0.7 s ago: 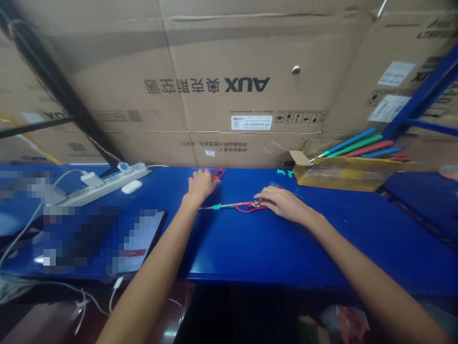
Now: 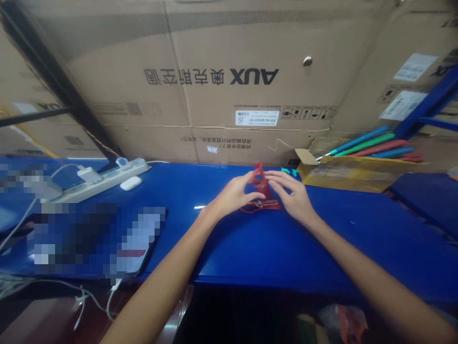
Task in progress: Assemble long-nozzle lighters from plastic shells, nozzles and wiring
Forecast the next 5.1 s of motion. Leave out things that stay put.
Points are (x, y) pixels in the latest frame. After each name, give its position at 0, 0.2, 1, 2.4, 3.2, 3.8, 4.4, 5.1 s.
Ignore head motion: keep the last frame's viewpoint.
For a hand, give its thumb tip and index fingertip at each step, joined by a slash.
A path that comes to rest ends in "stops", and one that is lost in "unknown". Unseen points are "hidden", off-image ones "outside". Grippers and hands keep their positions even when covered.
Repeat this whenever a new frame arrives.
red plastic shell half: (260, 182) (264, 186) (265, 193) (256, 204) (259, 204) (281, 180) (310, 190) (327, 198)
left hand: (266, 197)/(268, 175) (264, 192)/(268, 175) (246, 190)/(247, 189) (232, 205)/(234, 204) (242, 206)/(243, 205) (241, 207)/(242, 205) (246, 196)/(245, 192) (245, 189)/(245, 187)
right hand: (268, 185)/(259, 180) (268, 188)/(256, 183) (268, 198)/(263, 191) (260, 208)/(257, 203) (249, 214)/(249, 205) (275, 186)/(273, 179) (302, 179)/(305, 180) (292, 175)/(291, 175)

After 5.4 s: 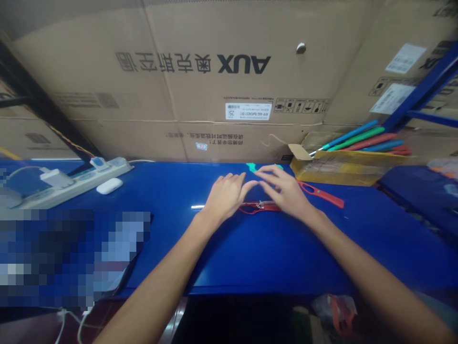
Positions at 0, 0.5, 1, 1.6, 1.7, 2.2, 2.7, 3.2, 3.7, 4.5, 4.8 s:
red plastic shell half: (322, 195) (322, 195) (322, 195) (322, 195) (322, 195) (322, 195) (322, 195) (322, 195) (322, 195) (312, 187) (309, 185)
small green plastic trigger: (252, 167) (247, 170) (248, 182) (250, 204) stops
left hand: (255, 183)/(247, 182) (247, 175)/(250, 176) (245, 183)/(243, 195) (247, 200)/(247, 203) (246, 201)/(245, 205) (244, 206)/(242, 206) (246, 203)/(242, 205) (248, 204)/(244, 203) (247, 203)/(245, 204) (243, 192)/(243, 195) (238, 187)/(240, 190)
right hand: (264, 182)/(251, 174) (262, 192)/(253, 190) (263, 200)/(255, 183) (263, 204)/(259, 197) (265, 202)/(262, 197) (260, 207)/(264, 206) (258, 206)/(264, 206) (259, 206)/(264, 206) (260, 206)/(265, 206) (291, 185)/(290, 185) (297, 180)/(295, 182)

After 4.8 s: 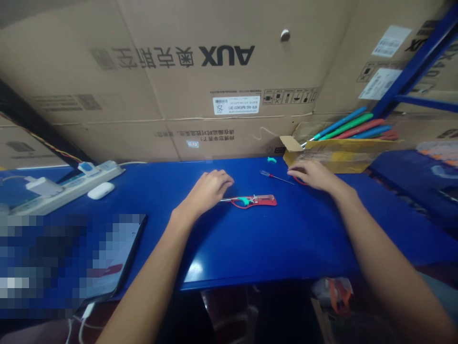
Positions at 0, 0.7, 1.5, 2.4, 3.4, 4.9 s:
red lighter body with long metal nozzle: (252, 201) (252, 201) (246, 204) (249, 203) (246, 189) (254, 179)
red plastic shell half: (299, 176) (307, 177) (250, 199) (253, 200) (248, 188) (259, 182)
left hand: (231, 183)/(233, 185) (228, 176)/(229, 179) (231, 201)/(231, 199) (232, 202)/(233, 201) (234, 190)/(239, 184) (239, 164)/(241, 167)
right hand: (289, 171)/(288, 174) (298, 179)/(302, 176) (250, 206)/(245, 201) (257, 203)/(254, 200) (257, 191)/(257, 191) (256, 187)/(259, 192)

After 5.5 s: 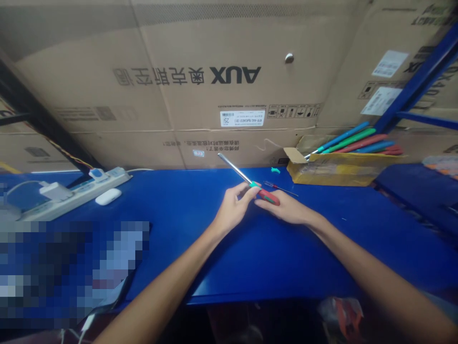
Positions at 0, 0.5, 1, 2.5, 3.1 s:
red lighter body with long metal nozzle: (263, 194) (256, 199) (268, 232) (220, 241) (215, 239)
red plastic shell half: (268, 197) (261, 202) (276, 231) (220, 253) (216, 251)
left hand: (258, 187)/(262, 189) (252, 176)/(260, 194) (275, 228)/(281, 230) (219, 224)/(232, 222) (210, 222)/(225, 222)
right hand: (253, 203)/(269, 210) (241, 212)/(257, 216) (265, 268)/(269, 255) (291, 240)/(282, 239) (221, 275)/(216, 279)

